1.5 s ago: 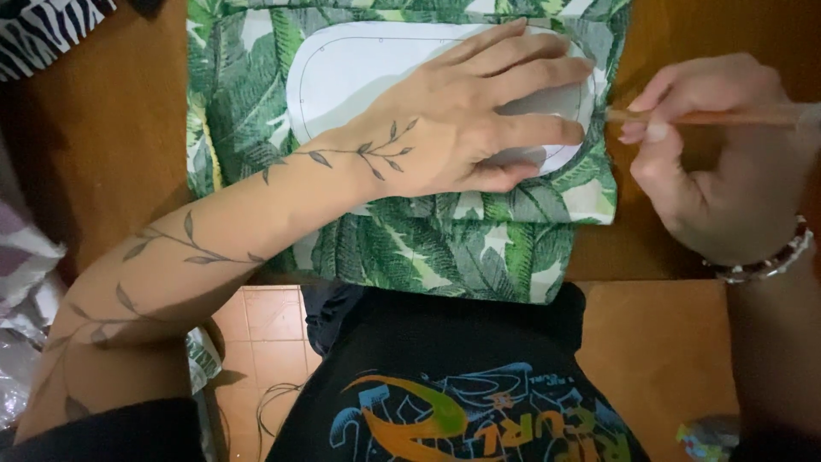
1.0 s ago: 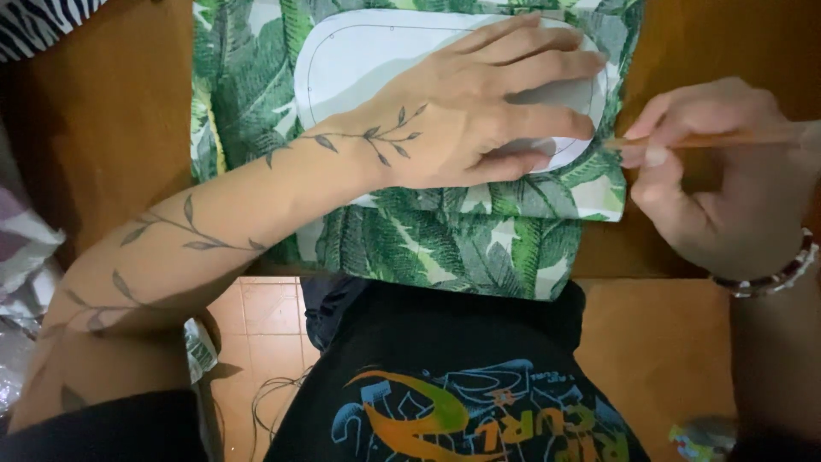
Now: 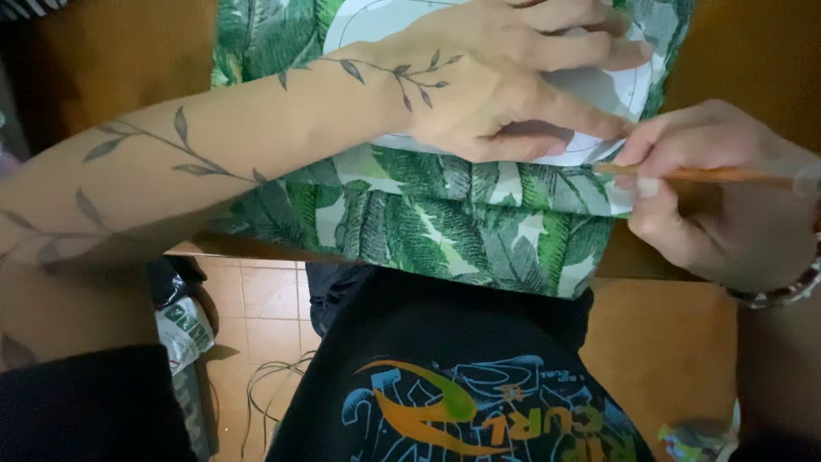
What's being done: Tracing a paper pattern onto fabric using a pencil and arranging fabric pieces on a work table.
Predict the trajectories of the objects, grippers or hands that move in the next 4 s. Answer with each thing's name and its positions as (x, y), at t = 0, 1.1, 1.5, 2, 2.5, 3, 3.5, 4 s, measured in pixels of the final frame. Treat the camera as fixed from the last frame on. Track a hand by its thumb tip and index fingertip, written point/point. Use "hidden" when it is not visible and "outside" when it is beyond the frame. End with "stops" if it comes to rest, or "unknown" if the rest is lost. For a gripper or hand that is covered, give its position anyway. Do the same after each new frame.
orange pen with clear cap: (718, 176) (662, 178) (607, 190) (582, 184) (723, 155) (690, 38) outside outside
white oval paper pattern: (485, 77) (483, 80) (485, 78) (482, 77) (490, 66) (485, 65) (478, 61) (479, 48)
left hand: (573, 152)/(628, 134) (561, 167)/(557, 126) (566, 161)/(570, 111) (582, 153)/(595, 97) (561, 143)/(614, 112) (566, 147)/(603, 104) (565, 130)/(595, 21) (567, 123)/outside
right hand: (627, 185)/(641, 199) (589, 196)/(583, 197) (527, 192)/(508, 189) (498, 186)/(491, 184) (715, 127)/(705, 137) (590, 152)/(660, 87) (626, 84)/(710, 50) outside

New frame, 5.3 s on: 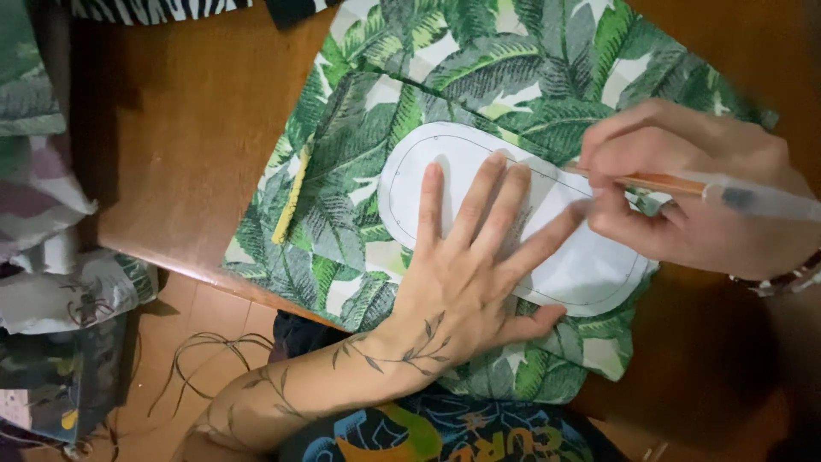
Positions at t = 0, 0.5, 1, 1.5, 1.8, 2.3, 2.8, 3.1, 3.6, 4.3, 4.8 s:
orange pen with clear cap: (686, 187) (674, 175) (667, 163) (631, 146) (618, 141) (587, 127) (564, 113) (554, 114) (526, 134) (485, 153) (480, 174)
left hand: (564, 313)/(576, 202) (561, 315)/(547, 188) (563, 323)/(551, 186) (560, 323)/(544, 187) (558, 325)/(506, 165) (551, 323)/(500, 167) (547, 323)/(502, 167) (546, 322)/(501, 168) (542, 322)/(505, 178) (540, 324)/(508, 186) (539, 319)/(512, 192)
right hand: (581, 176)/(592, 169) (568, 177)/(576, 157) (565, 173)/(569, 151) (528, 160)/(534, 141) (515, 154)/(518, 132) (489, 144)/(493, 124) (472, 135)/(476, 111) (465, 136)/(469, 111) (443, 144)/(446, 124) (415, 164)/(416, 154) (406, 186)/(416, 185)

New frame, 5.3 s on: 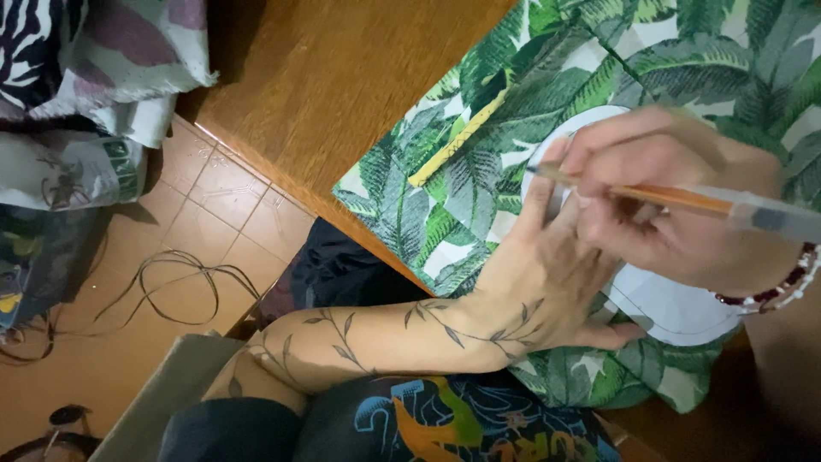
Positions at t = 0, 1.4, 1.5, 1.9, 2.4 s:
orange pen with clear cap: (686, 200) (785, 244) (788, 242) (672, 316) (656, 297)
white oval paper pattern: (638, 226) (642, 247) (643, 245) (638, 213) (624, 210)
left hand: (644, 340)/(650, 213) (629, 321)/(664, 209) (569, 250)/(633, 212) (544, 208)/(582, 197) (555, 224)/(584, 192)
right hand: (580, 192)/(583, 187) (755, 257)/(761, 212) (786, 269)/(759, 210) (582, 287)/(588, 282) (554, 270)/(560, 261)

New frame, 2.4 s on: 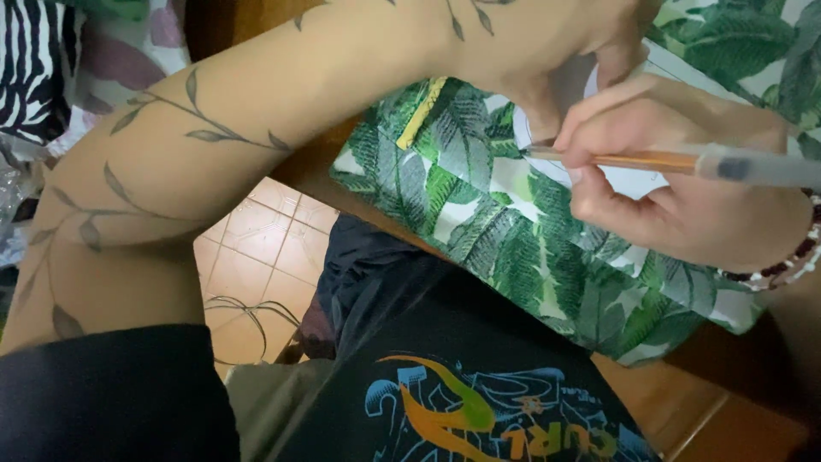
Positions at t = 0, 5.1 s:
white oval paper pattern: (629, 109) outside
small green leaf-print fabric piece: (600, 151) (650, 159)
left hand: (559, 146)/(581, 105) (469, 126)/(471, 44)
right hand: (557, 169)/(561, 157) outside

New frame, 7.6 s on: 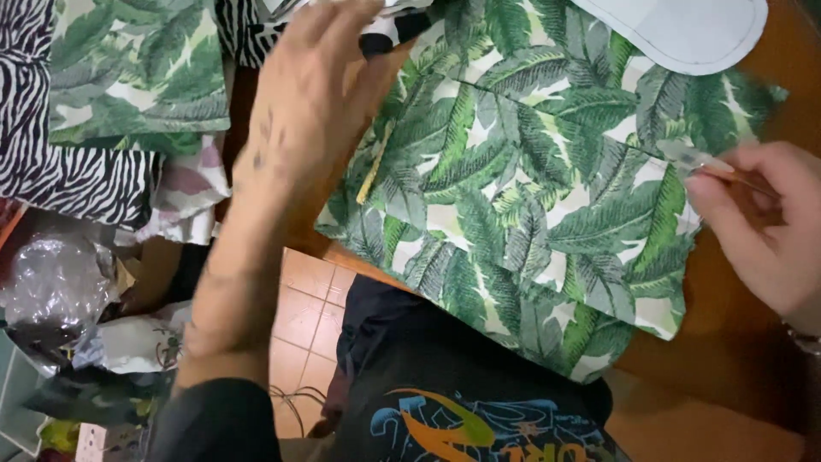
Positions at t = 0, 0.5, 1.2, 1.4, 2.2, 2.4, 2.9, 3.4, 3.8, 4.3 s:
orange pen with clear cap: (734, 175) (737, 197) (633, 272) (640, 248) (630, 237) (662, 278) (642, 289) (638, 274) (652, 273) (803, 155)
black and white cow-print fabric strip: hidden hidden (561, 262) (556, 241) (556, 239) (557, 261) (535, 275) (533, 270) (537, 269) (346, 2)
left hand: (402, 52)/outside (426, 35)/(411, 43) (530, 254)/(520, 254) (531, 230)/(523, 218) (527, 229)/(500, 205) (533, 233)/(511, 226) (495, 235)/(489, 235) (499, 228)/(480, 222) (495, 231)/(486, 224) (413, 40)/outside
right hand: (692, 186)/(714, 177) (696, 199)/(725, 186) (595, 325)/(598, 262) (609, 267)/(621, 259) (604, 254)/(635, 242) (644, 279)/(631, 262) (607, 303)/(630, 290) (608, 300)/(621, 293) (624, 298)/(633, 277) (788, 193)/(763, 159)

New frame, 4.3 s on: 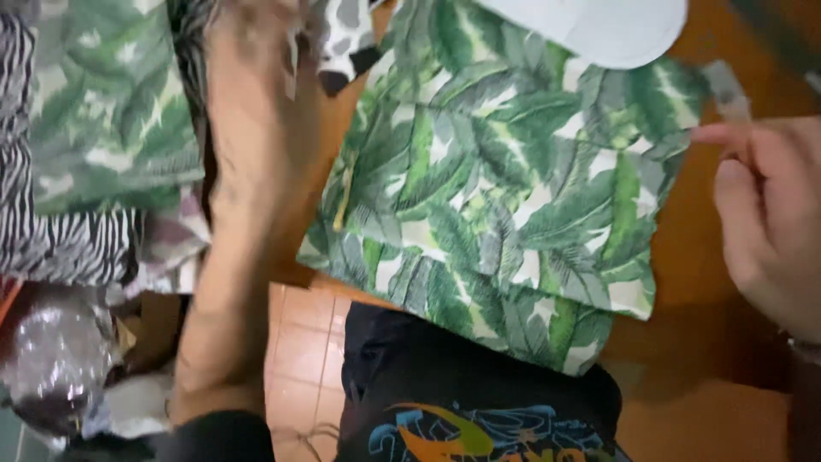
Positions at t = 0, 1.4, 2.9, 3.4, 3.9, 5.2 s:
orange pen with clear cap: (738, 122) (602, 61) stops
small green leaf-print fabric piece: (503, 203) (502, 198) (519, 112) (502, 113) (521, 117) (490, 203)
black and white cow-print fabric strip: (298, 38) (288, 53) stops
left hand: (362, 65)/(336, 30) (376, 190)/(347, 149) (374, 125)/(379, 117) (379, 148)/(383, 134) (383, 152)/(376, 121) (374, 190)/(381, 183)
right hand: (730, 159)/(704, 131) (646, 270)/(669, 231) (655, 230)/(725, 147) (648, 204)/(692, 114) (663, 157)/(664, 125) (619, 298)/(611, 290)

